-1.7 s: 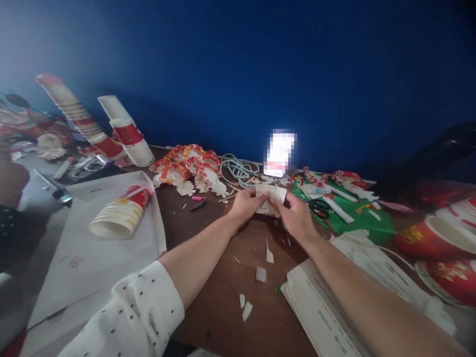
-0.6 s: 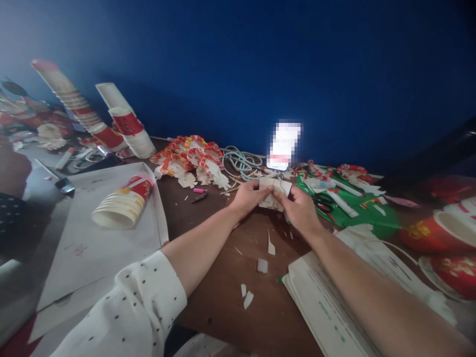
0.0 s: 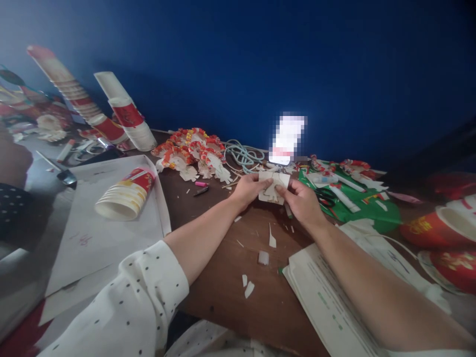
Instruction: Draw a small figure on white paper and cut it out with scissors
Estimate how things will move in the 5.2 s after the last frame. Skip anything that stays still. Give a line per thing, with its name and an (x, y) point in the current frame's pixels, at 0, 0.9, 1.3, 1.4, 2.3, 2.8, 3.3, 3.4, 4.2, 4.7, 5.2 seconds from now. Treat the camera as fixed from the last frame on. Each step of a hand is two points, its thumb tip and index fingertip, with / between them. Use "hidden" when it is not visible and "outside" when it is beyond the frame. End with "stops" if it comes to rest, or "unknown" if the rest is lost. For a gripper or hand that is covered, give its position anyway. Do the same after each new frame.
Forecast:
small white paper piece: (273, 186) (267, 200) stops
gray pen with black tip: hidden hidden hidden hidden hidden (313, 176) (318, 157) (319, 161) (307, 173) (299, 182) (297, 184)
white marker with green end: hidden hidden hidden (270, 171) (292, 202) (292, 202) (292, 202) (292, 202) (292, 202) hidden hidden
left hand: (274, 180)/(272, 181) (264, 195)/(260, 194) (261, 184)/(254, 176) (265, 187)/(267, 189) (267, 208)/(269, 201) stops
right hand: (276, 184)/(274, 184) (272, 202)/(279, 185) (272, 201)/(274, 204) (273, 201)/(276, 205) (293, 190)/(298, 191) (304, 177)/(305, 175) (313, 165)/(313, 154) (313, 163)/(311, 157) (292, 176)/(294, 164) (285, 181)/(280, 178) (280, 183)/(277, 187)

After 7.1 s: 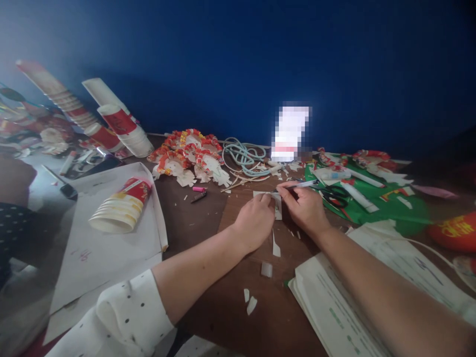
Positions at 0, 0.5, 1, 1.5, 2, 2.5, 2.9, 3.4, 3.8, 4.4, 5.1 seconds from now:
gray pen with black tip: (297, 186) (297, 186) (296, 186) (296, 187) (297, 188) (297, 187) (297, 187) (298, 188) (299, 190) (300, 191) (303, 197)
right hand: (280, 187)/(277, 190) (281, 187)/(278, 191) (280, 188)/(277, 191) (281, 188)/(279, 192) (282, 189)/(279, 192) (282, 189)/(279, 191) (282, 189)/(280, 191) (284, 189)/(283, 192) (285, 191)/(284, 194) (285, 193)/(284, 195) (287, 197)/(285, 199)

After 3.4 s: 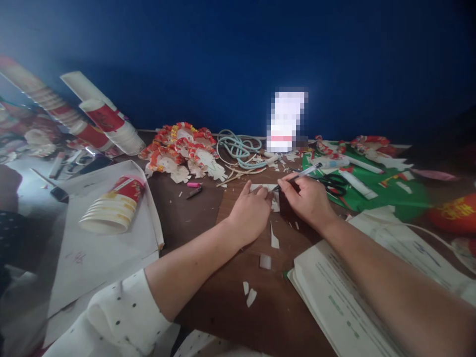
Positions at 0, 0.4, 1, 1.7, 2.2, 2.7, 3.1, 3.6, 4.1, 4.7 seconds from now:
gray pen with black tip: (295, 178) (296, 180) (296, 182) (300, 187) (303, 191) stops
right hand: (281, 181)/(280, 184) (281, 182)/(280, 185) (281, 185)/(280, 187) (284, 189)/(281, 191) (285, 192)/(282, 196) (286, 193)/(283, 198) (286, 194)/(285, 198) (287, 195)/(284, 198) (286, 196)/(284, 199) (284, 197)/(282, 198)

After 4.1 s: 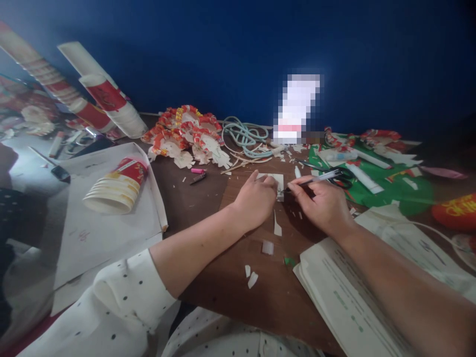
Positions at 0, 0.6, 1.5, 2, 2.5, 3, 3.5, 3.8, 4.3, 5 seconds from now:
left hand: (270, 195)/(274, 192) (272, 195)/(275, 191) (271, 196)/(275, 191) (271, 195)/(275, 191) (268, 191)/(281, 166) (270, 191)/(283, 160) (268, 192)/(281, 163) (270, 192)/(282, 163) (268, 192)/(280, 163) (268, 192)/(277, 171)

